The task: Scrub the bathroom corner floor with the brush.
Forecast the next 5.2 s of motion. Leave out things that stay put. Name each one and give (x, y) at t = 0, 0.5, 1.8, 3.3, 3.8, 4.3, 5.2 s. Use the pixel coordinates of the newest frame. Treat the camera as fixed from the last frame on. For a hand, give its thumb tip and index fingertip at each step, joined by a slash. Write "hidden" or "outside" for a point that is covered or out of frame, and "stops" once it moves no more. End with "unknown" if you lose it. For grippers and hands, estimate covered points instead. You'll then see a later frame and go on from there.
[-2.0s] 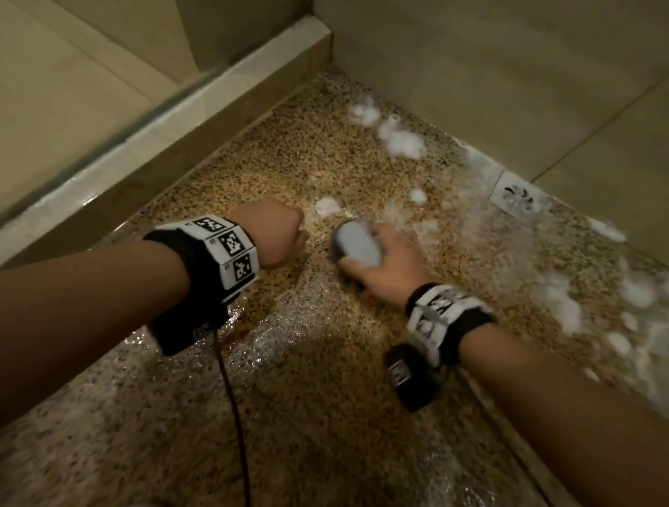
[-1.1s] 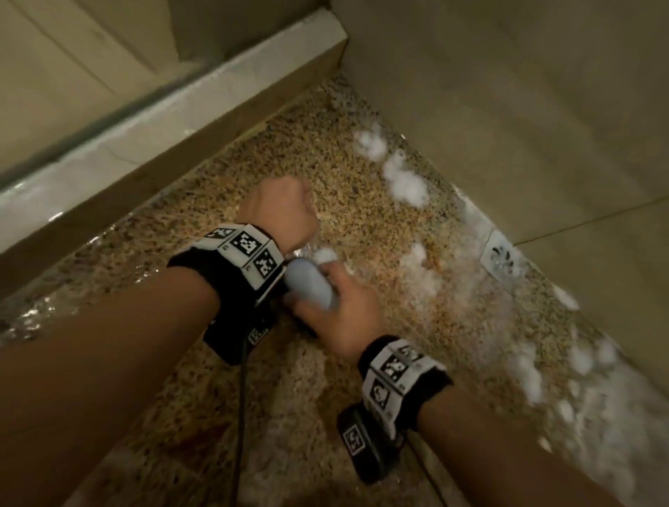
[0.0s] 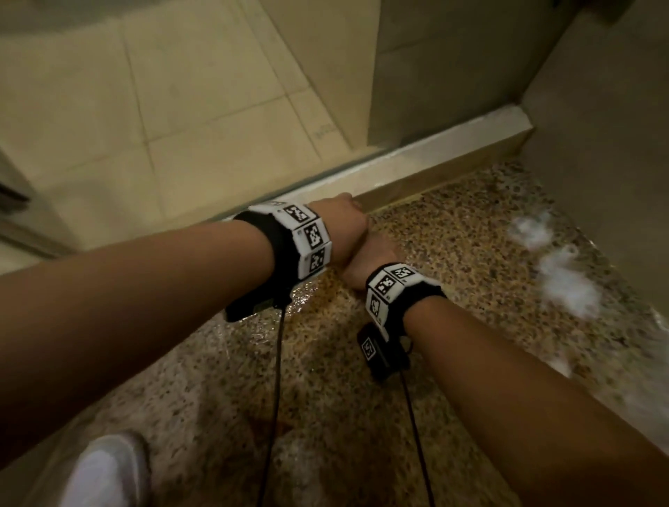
blue-gray scrub brush: (388, 244) (400, 225) (347, 295) hidden hidden hidden hidden
left hand: (356, 243)/(358, 234) (333, 216)/(346, 196) (348, 299)/(366, 256) (308, 359)/(308, 332) (296, 365)/(296, 330) (255, 396)/(258, 365) (259, 296)/(279, 271)
right hand: (347, 258)/(355, 245) (382, 236)/(423, 224) (340, 312)/(355, 268) (297, 348)/(311, 321) (277, 355)/(292, 321) (254, 407)/(263, 377) (249, 317)/(261, 279)

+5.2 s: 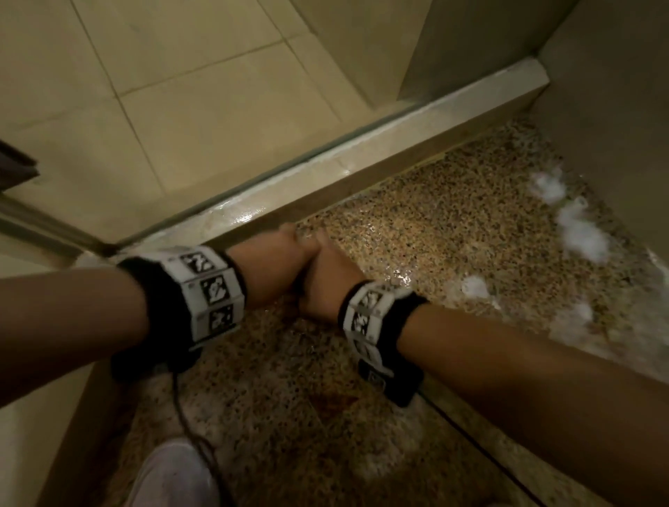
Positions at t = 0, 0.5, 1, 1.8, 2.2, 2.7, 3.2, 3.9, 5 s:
left hand: (307, 270)/(320, 243) (363, 236)/(364, 228) (393, 239)/(394, 230) (441, 260)/(444, 242) (469, 264)/(467, 249) (489, 336)/(496, 308) (518, 283)/(520, 269) (468, 274)/(477, 254) (391, 249)/(398, 237)
right hand: (288, 295)/(291, 253) (341, 263)/(348, 237) (377, 270)/(381, 247) (416, 275)/(420, 251) (440, 283)/(448, 250) (466, 356)/(464, 326) (483, 298)/(484, 280) (451, 287)/(449, 258) (379, 261)/(378, 249)

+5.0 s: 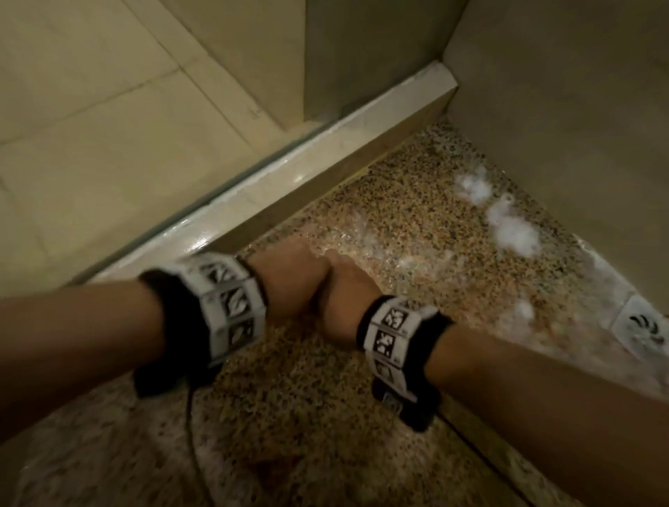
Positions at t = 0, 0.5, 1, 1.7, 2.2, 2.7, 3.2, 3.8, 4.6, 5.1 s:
blue-gray scrub brush: hidden hidden hidden hidden hidden (163, 323) (275, 245) (277, 247) (457, 242) (397, 286)
left hand: (316, 284)/(325, 267) (295, 269)/(294, 269) (295, 234)/(292, 233) (370, 189)/(366, 189) (341, 222)/(342, 223) (196, 238)/(196, 245) (246, 220)/(232, 219) (270, 232)/(249, 239) (359, 262)/(355, 259) (365, 261)/(357, 256)
right hand: (310, 295)/(310, 281) (280, 279)/(278, 251) (281, 249)/(291, 226) (341, 218)/(356, 200) (331, 241)/(343, 226) (165, 350)/(177, 295) (261, 267)/(284, 236) (261, 266)/(285, 235) (439, 246)/(472, 237) (390, 302)/(409, 269)

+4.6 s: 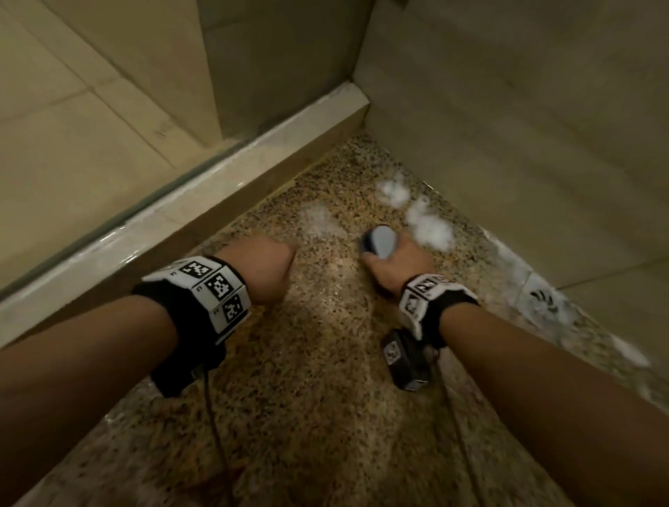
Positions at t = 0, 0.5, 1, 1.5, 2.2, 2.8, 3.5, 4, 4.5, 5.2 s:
blue-gray scrub brush: (380, 243) (328, 288) (293, 246) (346, 240) (394, 187) (371, 214) hidden hidden hidden hidden
left hand: (288, 269)/(283, 266) (293, 268)/(285, 264) (282, 246)/(273, 220) (355, 272)/(347, 261) (391, 196)/(389, 182) (368, 223)/(366, 213) (326, 189)/(320, 190) (314, 189)/(313, 179) (304, 220)/(304, 208) (320, 206)/(318, 198)
right hand: (364, 248)/(394, 237) (321, 304)/(339, 272) (281, 265)/(301, 228) (341, 261)/(348, 225) (379, 197)/(399, 179) (357, 230)/(368, 211) (302, 222)/(305, 212) (297, 199)/(300, 191) (300, 248)/(305, 250) (309, 227)/(312, 226)

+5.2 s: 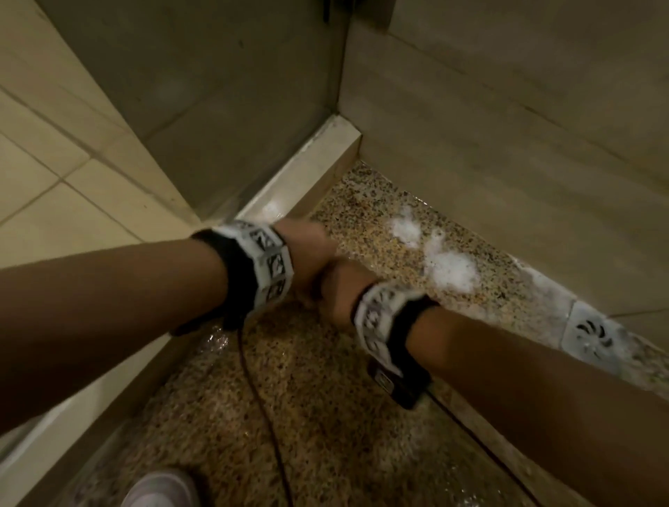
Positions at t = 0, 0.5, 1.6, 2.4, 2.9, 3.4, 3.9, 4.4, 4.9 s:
blue-gray scrub brush: hidden hidden (478, 261) (429, 273) (407, 342) (394, 327) (380, 313) (395, 254) (398, 227)
left hand: (318, 279)/(316, 266) (358, 247)/(355, 243) (468, 269)/(467, 255) (421, 288)/(426, 258) (389, 332)/(389, 314) (409, 280)/(401, 279) (371, 306)/(369, 289) (393, 234)/(391, 226) (389, 229)/(391, 212)
right hand: (312, 294)/(315, 288) (357, 279)/(361, 281) (467, 277)/(475, 259) (409, 279)/(420, 264) (401, 346)/(421, 352) (397, 293)/(406, 292) (370, 322)/(382, 322) (383, 256)/(389, 242) (383, 243)/(404, 222)

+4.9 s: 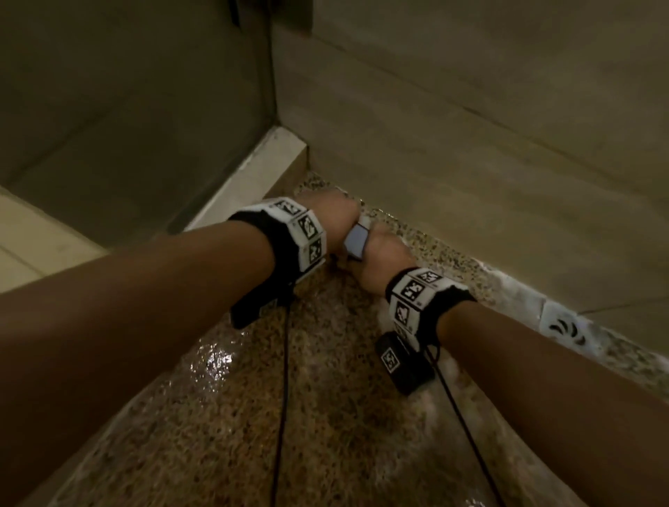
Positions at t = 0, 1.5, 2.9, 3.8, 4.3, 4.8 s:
blue-gray scrub brush: (356, 240) hidden (389, 283) (390, 265) (405, 288) (402, 332)
left hand: (345, 245)/(347, 226) (409, 236)/(408, 230) (392, 274)/(391, 263) (385, 259)/(374, 256) (407, 284)/(403, 273) (405, 323)/(399, 315)
right hand: (342, 259)/(364, 233) (378, 250)/(389, 234) (375, 283)/(383, 262) (375, 282)/(391, 261) (390, 297)/(403, 262) (389, 345)/(396, 333)

